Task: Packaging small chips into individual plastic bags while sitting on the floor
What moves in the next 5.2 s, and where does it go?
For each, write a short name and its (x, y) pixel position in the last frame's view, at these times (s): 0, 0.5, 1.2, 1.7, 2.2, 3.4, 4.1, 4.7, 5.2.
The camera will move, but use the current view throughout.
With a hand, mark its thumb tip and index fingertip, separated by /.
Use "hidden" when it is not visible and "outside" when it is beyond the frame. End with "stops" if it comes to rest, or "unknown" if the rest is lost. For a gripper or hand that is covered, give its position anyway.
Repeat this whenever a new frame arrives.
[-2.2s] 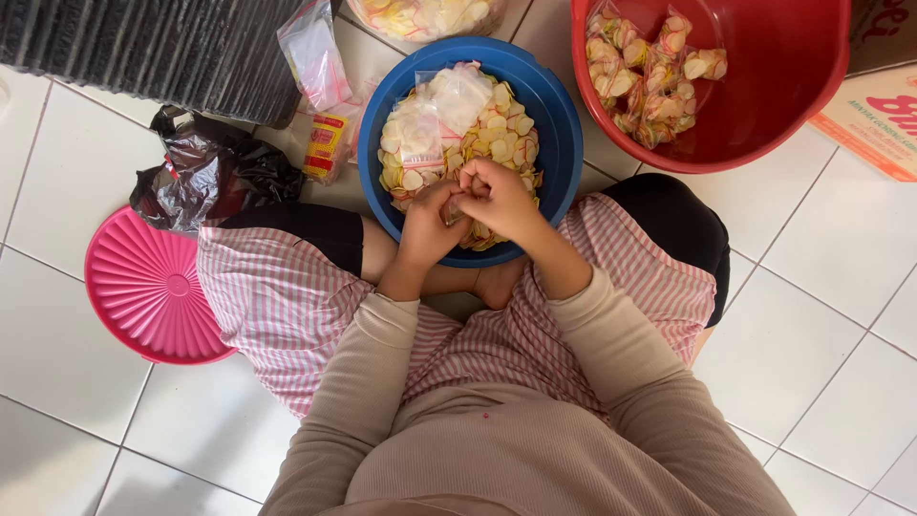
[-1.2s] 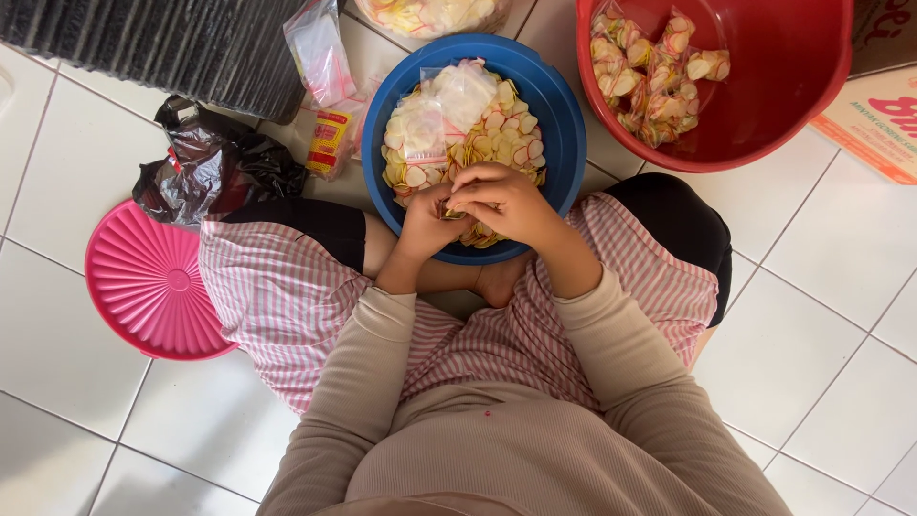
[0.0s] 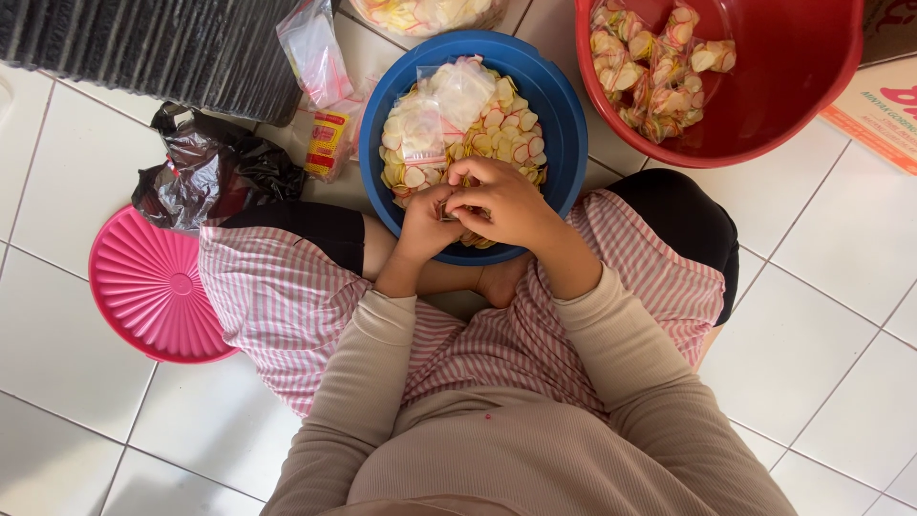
round yellowish chip: hidden hidden (492, 148) (447, 212) hidden hidden hidden hidden hidden
left hand: (458, 210)/(462, 209) (467, 206)/(467, 203) (481, 207)/(473, 196) (466, 210)/(471, 202) (464, 216)/(462, 218) (489, 229)/(482, 224) (492, 234)/(481, 230) (479, 203)/(472, 222) (456, 180)/(457, 216)
right hand: (455, 208)/(448, 209) (460, 189)/(447, 197) (499, 151)/(494, 141) (450, 204)/(443, 202) (445, 209)/(449, 208) (450, 202)/(459, 206) (452, 211)/(456, 212) (457, 217)/(462, 212) (458, 211)/(467, 209)

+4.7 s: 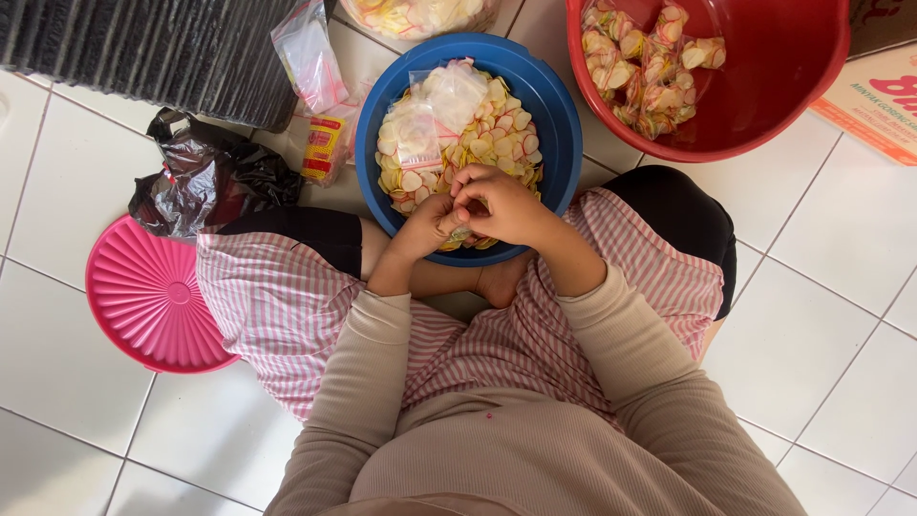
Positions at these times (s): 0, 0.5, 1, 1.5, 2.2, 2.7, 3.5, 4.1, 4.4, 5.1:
small clear zip bag of chips: (461, 219) (456, 218) (459, 221) (470, 219) (463, 214) (463, 209) (466, 201) (661, 52) (703, 56) (700, 63)
left hand: (475, 205)/(469, 225) (452, 184)/(454, 219) (462, 178)/(472, 220) (472, 209)/(480, 182) (462, 191)/(463, 192) (459, 186)/(462, 188) (457, 185)/(453, 186) (446, 176)/(453, 168) (437, 175)/(449, 179) (418, 171)/(435, 177)
right hand: (455, 220)/(459, 215) (455, 214)/(464, 212) (456, 238)/(469, 206) (460, 230)/(473, 220) (476, 205)/(476, 200) (499, 168)/(496, 170) (478, 193)/(476, 182) (693, 83)/(686, 72) (719, 85)/(711, 85) (462, 128)/(458, 125)

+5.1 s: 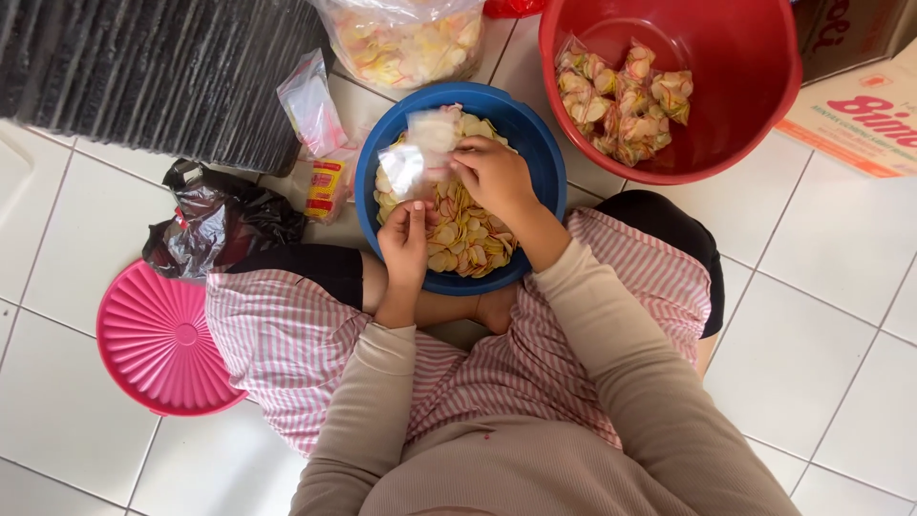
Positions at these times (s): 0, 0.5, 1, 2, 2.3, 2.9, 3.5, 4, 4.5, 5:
small clear zip bag: (427, 143) (452, 234) (455, 221) (458, 232) (460, 228) (446, 231) (437, 225) (445, 232) stops
round pale chip: hidden hidden hidden hidden hidden hidden (478, 218) (478, 229) (444, 224) (446, 231)
left hand: (415, 201)/(431, 207) (452, 213)/(455, 220) (460, 217)/(443, 233) (452, 228)/(445, 242) (449, 233)/(441, 246) (454, 227)/(454, 205) (460, 223)/(451, 211) (463, 229)/(457, 211) (464, 231)/(449, 205) (452, 227)/(455, 208)
right hand: (454, 161)/(451, 159) (462, 234)/(459, 226) (465, 224)/(472, 230) (462, 222)/(482, 242) (473, 218)/(496, 233) (461, 217)/(448, 219) (478, 218)/(491, 226) (478, 220)/(484, 227) (457, 200)/(467, 224) (451, 223)/(461, 216)

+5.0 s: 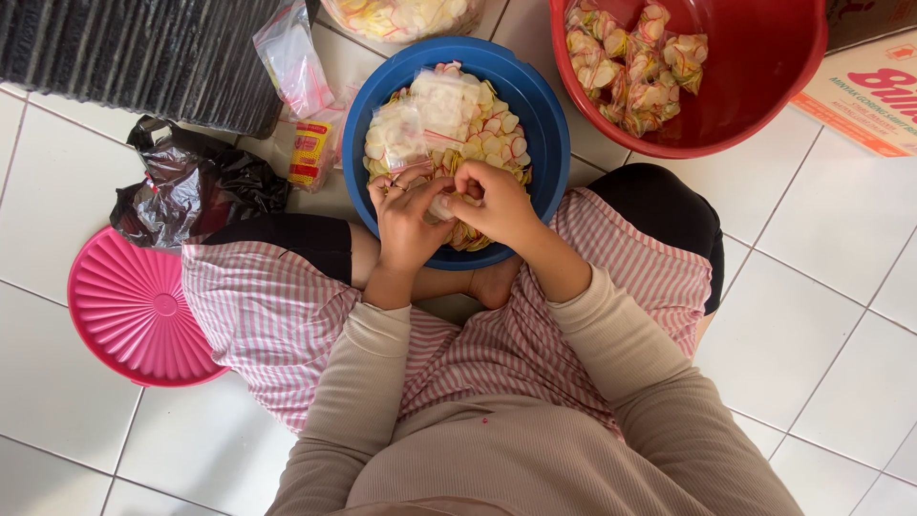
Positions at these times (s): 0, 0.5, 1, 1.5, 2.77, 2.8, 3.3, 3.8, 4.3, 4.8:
small clear zip bag: (441, 209) (448, 208) (446, 208) (434, 211) (439, 208) (438, 206) (408, 198) (415, 201) (424, 204) (415, 200)
left hand: (448, 202)/(452, 182) (458, 208)/(460, 172) (457, 205)/(448, 176) (468, 203)/(451, 190) (466, 207)/(458, 191) (468, 208)/(457, 192) (445, 192)/(428, 183) (453, 194)/(437, 183) stops
right hand: (447, 198)/(458, 190) (458, 198)/(459, 181) (446, 191)/(443, 183) (472, 158)/(476, 141) (456, 186)/(447, 186) (458, 180)/(448, 179) (452, 214)/(455, 209) (470, 202)/(467, 188) (457, 177)/(445, 176) (466, 191)/(465, 197)

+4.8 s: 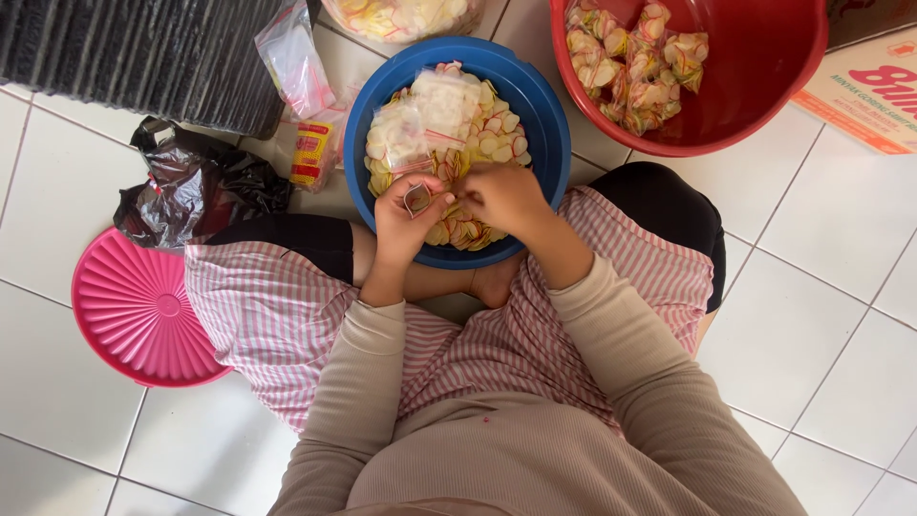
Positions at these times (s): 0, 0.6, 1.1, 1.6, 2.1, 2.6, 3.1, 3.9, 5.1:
small clear zip bag: (417, 199) (428, 203) (420, 198) (423, 202) (432, 205) (419, 204) (436, 210) (427, 214) (432, 209)
round yellowish chip: hidden hidden hidden hidden hidden (459, 186) (441, 210) hidden hidden
left hand: (452, 195)/(440, 185) (453, 196)/(447, 188) (453, 192)/(442, 184) (456, 195)/(445, 186) (460, 199)/(453, 188) (452, 194)/(441, 187) (452, 200)/(453, 189) (461, 209)/(448, 203) (462, 212)/(456, 201)
right hand: (467, 190)/(467, 196) (448, 191)/(443, 185) (470, 194)/(468, 162) (469, 170)/(467, 150) (465, 164)/(454, 150) (470, 182)/(460, 171) (457, 194)/(431, 194) (480, 179)/(471, 177) (492, 175)/(491, 171)

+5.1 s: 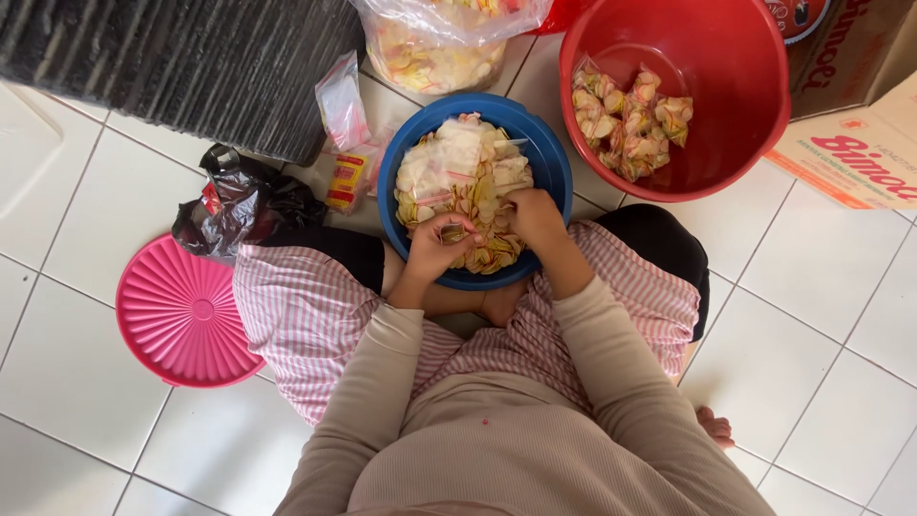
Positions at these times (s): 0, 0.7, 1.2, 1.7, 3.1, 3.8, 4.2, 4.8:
small clear zip bag: (453, 234) (458, 237) (456, 239) (457, 243) (449, 232) (430, 223) (443, 234) (453, 241)
round pink-edged chip: hidden hidden hidden hidden hidden hidden (486, 217) (453, 240)
left hand: (479, 238)/(474, 228) (474, 239)/(474, 216) (475, 238)/(471, 226) (477, 239)/(467, 244) (482, 245)/(473, 232) (466, 225)/(449, 222) (476, 235)/(466, 230) (467, 247)/(464, 245)
right hand: (504, 207)/(502, 204) (468, 223)/(466, 218) (470, 214)/(462, 221) (456, 236)/(457, 244) (484, 215)/(479, 211) (461, 266)/(464, 251) (486, 216)/(487, 210) (454, 234)/(451, 232)

